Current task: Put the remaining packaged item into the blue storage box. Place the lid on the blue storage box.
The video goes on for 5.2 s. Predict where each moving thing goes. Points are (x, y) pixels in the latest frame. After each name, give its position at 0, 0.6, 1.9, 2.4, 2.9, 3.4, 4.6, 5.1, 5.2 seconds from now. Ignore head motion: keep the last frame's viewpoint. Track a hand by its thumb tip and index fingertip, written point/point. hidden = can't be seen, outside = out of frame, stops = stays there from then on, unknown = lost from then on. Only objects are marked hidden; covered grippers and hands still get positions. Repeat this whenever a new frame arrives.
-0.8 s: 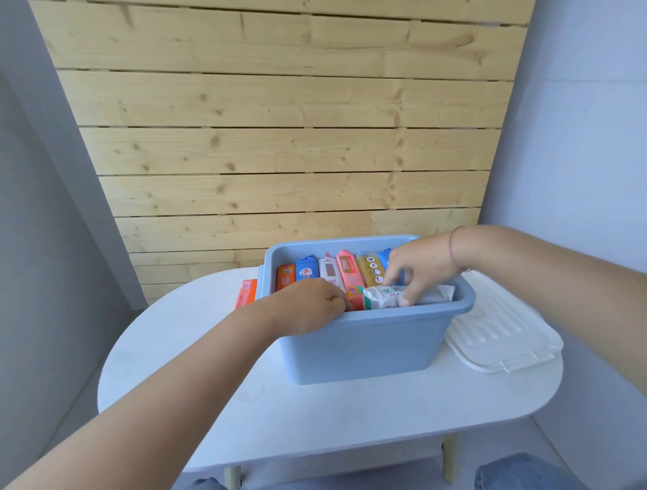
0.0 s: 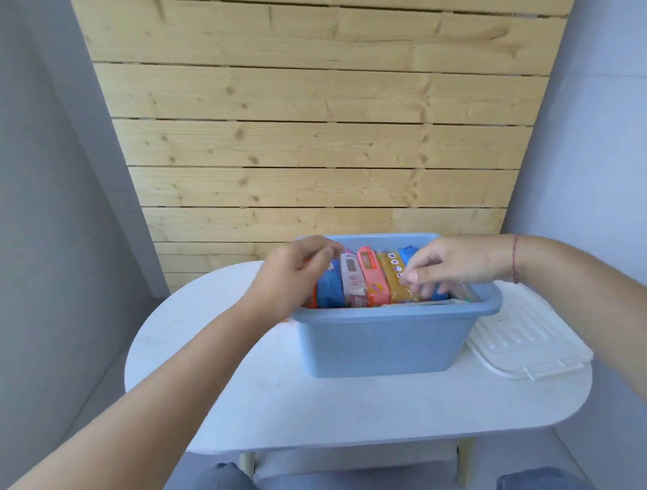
orange packet with barcode: (274, 290) (278, 292) (380, 264) (383, 264) (381, 263) (381, 263) hidden hidden hidden
white plastic box lid: (525, 330) (525, 330) (525, 330) (525, 330) (511, 317) (534, 305) (384, 265) (386, 272) (386, 273)
left hand: (327, 246)/(341, 257) (296, 306)/(257, 276) (359, 280)/(365, 246) (387, 276)/(396, 248) (377, 253)/(391, 232) (380, 255)/(385, 239) (302, 251)/(295, 256) (312, 261)/(303, 278) (310, 261)/(298, 269)
right hand: (403, 276)/(399, 289) (308, 260)/(294, 258) (442, 232)/(425, 220) (481, 243)/(469, 238) (518, 313)/(557, 322) (554, 301)/(562, 303) (445, 244)/(445, 270) (449, 263)/(439, 268) (448, 262)/(443, 268)

